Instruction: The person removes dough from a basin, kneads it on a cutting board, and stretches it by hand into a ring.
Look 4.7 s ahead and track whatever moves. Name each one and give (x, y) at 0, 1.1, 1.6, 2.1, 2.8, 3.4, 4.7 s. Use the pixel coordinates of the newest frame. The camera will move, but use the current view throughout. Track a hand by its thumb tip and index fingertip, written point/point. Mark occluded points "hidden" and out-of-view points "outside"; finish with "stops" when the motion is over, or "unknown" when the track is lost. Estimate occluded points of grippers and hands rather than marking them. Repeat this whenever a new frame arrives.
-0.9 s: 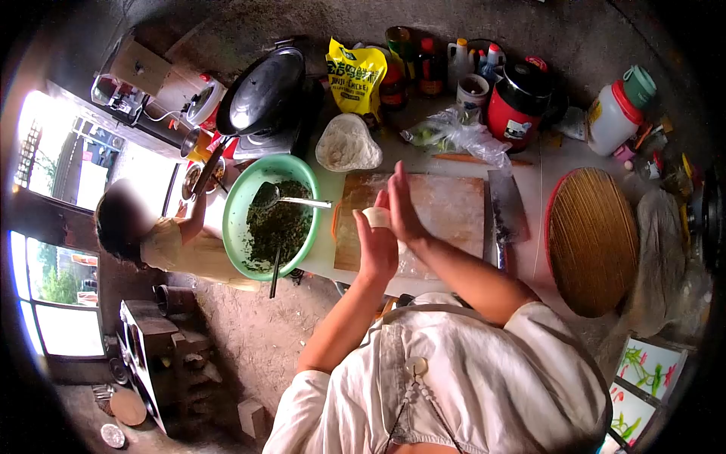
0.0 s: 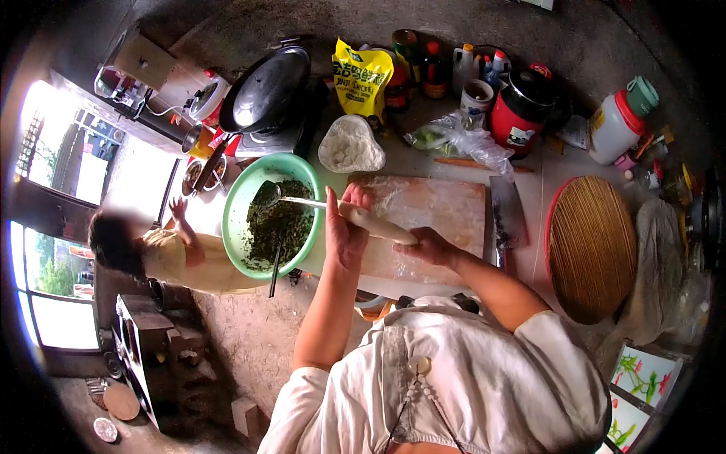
piece of white dough: (378, 225) (400, 221) (407, 218) (409, 222) (406, 229) (396, 208) (382, 209)
left hand: (325, 190)/(354, 181) (333, 178)/(356, 197) (379, 243)/(376, 238) (397, 237)/(393, 226) (391, 226)/(402, 230) (389, 221)/(406, 223) (362, 189)/(400, 187)
right hand: (395, 254)/(399, 246) (431, 231)/(430, 218) (496, 248)/(505, 230) (449, 216)/(458, 210) (425, 240)/(420, 233) (395, 222)/(392, 212) (417, 168)/(399, 183)

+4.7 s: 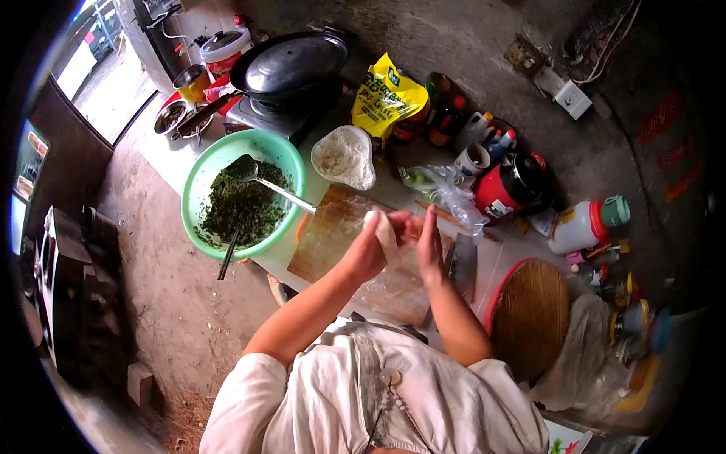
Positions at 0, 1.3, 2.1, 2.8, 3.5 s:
left hand: (376, 211)/(407, 222) (371, 211)/(400, 201) (359, 198)/(399, 182) (381, 223)/(404, 235) (380, 213)/(395, 226)
right hand: (425, 210)/(398, 216) (410, 213)/(416, 192) (406, 236)/(413, 194) (392, 212)/(386, 218) (378, 269)/(385, 271)

